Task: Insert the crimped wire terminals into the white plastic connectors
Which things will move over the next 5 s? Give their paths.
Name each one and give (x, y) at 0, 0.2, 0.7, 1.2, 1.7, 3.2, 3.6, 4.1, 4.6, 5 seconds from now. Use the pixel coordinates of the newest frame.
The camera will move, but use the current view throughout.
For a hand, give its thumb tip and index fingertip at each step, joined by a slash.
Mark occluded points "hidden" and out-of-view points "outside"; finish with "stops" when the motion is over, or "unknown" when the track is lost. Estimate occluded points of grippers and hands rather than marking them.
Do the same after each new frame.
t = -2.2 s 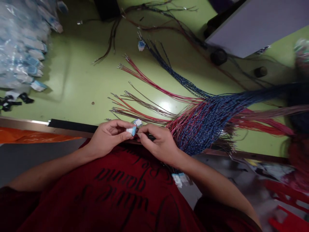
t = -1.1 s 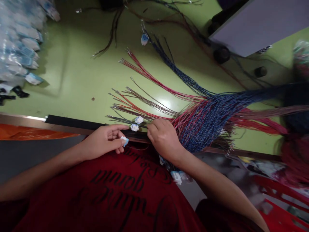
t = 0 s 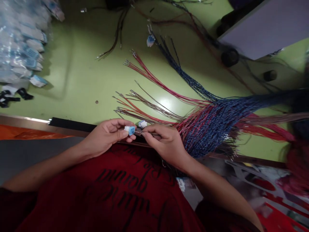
white and blue plastic connector: (129, 130) (130, 130) (132, 131) (132, 130) (134, 134) (137, 133) (136, 133) (138, 133) (142, 129) (137, 122)
dark gray crimped wire: (150, 133) (150, 135) (150, 137) (151, 135) (150, 137) (150, 136) (152, 139) (154, 136) (157, 130) (153, 124)
left hand: (132, 133)/(133, 126) (131, 133)/(132, 126) (134, 133)/(135, 126) (133, 133)/(135, 126) (136, 137)/(137, 129) (138, 136)/(139, 128) (137, 134)/(138, 128) (140, 138)/(141, 131) (143, 131)/(144, 125) (140, 124)/(138, 118)
right hand: (144, 132)/(141, 135) (145, 133)/(142, 136) (145, 135)/(142, 138) (144, 133)/(142, 138) (142, 135)/(142, 141) (143, 134)/(144, 140) (146, 136)/(145, 142) (146, 133)/(145, 138) (151, 129)/(155, 135) (156, 122)/(158, 127)

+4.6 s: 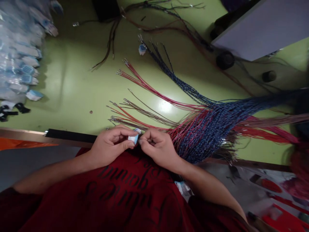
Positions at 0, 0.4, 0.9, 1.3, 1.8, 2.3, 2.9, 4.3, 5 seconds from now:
white and blue plastic connector: (133, 139) (129, 132) (129, 133) (131, 136) (131, 135) (125, 137) (127, 144) (128, 131) (128, 135)
dark gray crimped wire: (148, 140) (145, 133) (147, 138) (147, 140) (146, 140) (137, 150) (139, 155) hidden hidden
greenish crimped wire: hidden hidden hidden hidden hidden hidden (143, 129) (143, 138) (143, 139)
left hand: (134, 141)/(135, 135) (131, 134)/(130, 127) (131, 135)/(133, 128) (132, 138)/(134, 131) (133, 136)/(135, 131) (129, 138)/(130, 133) (129, 144)/(131, 131) (130, 133)/(130, 127) (132, 136)/(132, 131)
right hand: (142, 139)/(146, 145) (147, 131)/(149, 136) (143, 136)/(141, 141) (142, 138)/(138, 142) (139, 138)/(137, 141) (144, 135)/(142, 139) (148, 127)/(145, 130) (138, 135)/(135, 141) (135, 136)/(134, 141)

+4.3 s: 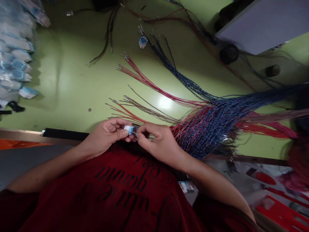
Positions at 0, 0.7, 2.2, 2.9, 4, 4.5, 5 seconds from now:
white and blue plastic connector: (129, 130) (129, 133) (133, 124) (134, 126) (135, 126) (132, 124) (134, 129)
orange crimped wire: hidden hidden (145, 120) (143, 123) (143, 127) (140, 126) (140, 130)
left hand: (131, 131)/(131, 125) (133, 135)/(133, 129) (135, 126)/(137, 118) (135, 126)/(138, 119) (137, 128)/(137, 122) (136, 126)/(135, 121) (138, 130)/(137, 125)
right hand: (140, 133)/(137, 139) (137, 135)/(135, 140) (149, 121)/(147, 120) (146, 124)/(144, 127) (146, 128)/(145, 136) (144, 127)/(143, 136) (141, 129)/(139, 136)

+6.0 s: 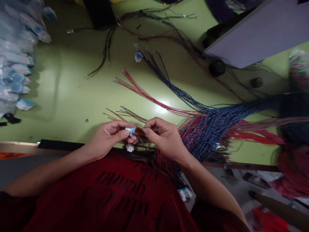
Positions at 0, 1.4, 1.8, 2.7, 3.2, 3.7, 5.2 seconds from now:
white and blue plastic connector: (130, 131) (130, 131) (130, 132) (130, 134) (133, 131) (133, 130) (133, 114)
brown crimped wire: (143, 128) (136, 132) (135, 132) (136, 134) (139, 132) (138, 130) hidden
left hand: (133, 131)/(133, 127) (131, 133)/(133, 127) (132, 133)/(133, 129) (131, 135)/(133, 131) (135, 133)/(136, 127) (134, 131)/(136, 126) (137, 113)/(136, 110)
right hand: (142, 130)/(143, 133) (138, 132)/(138, 138) (137, 133)/(136, 137) (136, 133)/(136, 138) (140, 133)/(139, 138) (139, 130)/(139, 135) (166, 102)/(161, 105)

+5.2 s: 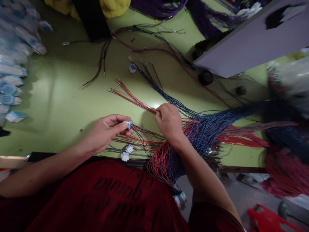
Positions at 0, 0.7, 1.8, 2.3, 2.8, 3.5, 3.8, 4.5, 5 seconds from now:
white and blue plastic connector: (128, 124) (127, 126) (127, 129) (130, 131) (130, 127) (132, 130) (131, 129) (131, 133) hidden
red crimped wire: (154, 111) (140, 125) (134, 128) (137, 129) (148, 132) hidden hidden hidden hidden
blue and black twisted wire pair: hidden hidden hidden hidden (169, 96) (154, 125) (150, 126) (152, 127) (153, 128)
left hand: (132, 124)/(131, 121) (129, 126)/(130, 123) (130, 129)/(131, 125) (133, 130)/(134, 127) (132, 126)/(133, 123) (134, 130)/(136, 126) (133, 126)/(134, 124) (136, 128)/(134, 132) (134, 128)/(139, 124)
right hand: (160, 111)/(156, 114) (142, 124)/(140, 126) (136, 129)/(134, 135) (138, 130)/(137, 135) (167, 99)/(163, 98) (153, 123)/(149, 124) (143, 125)/(141, 127) (144, 126)/(145, 129) (147, 126)/(146, 128)

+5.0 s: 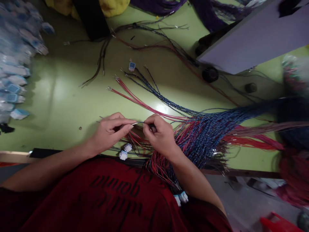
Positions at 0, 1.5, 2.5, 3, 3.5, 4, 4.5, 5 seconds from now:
white and blue plastic connector: hidden (128, 131) (132, 124) (132, 125) (131, 126) (131, 125) (132, 125) (131, 122)
left hand: (132, 126)/(137, 122) (133, 126)/(133, 126) (132, 126)/(134, 119) (133, 126)/(135, 120) (133, 128)/(135, 121) (134, 127)/(135, 121) (134, 127)/(134, 121) (132, 123)/(131, 119)
right hand: (145, 124)/(144, 126) (142, 125)/(142, 128) (142, 126)/(142, 129) (142, 125)/(142, 128) (139, 126)/(138, 129) (139, 124)/(138, 128) (137, 124)/(136, 124) (143, 123)/(143, 130)

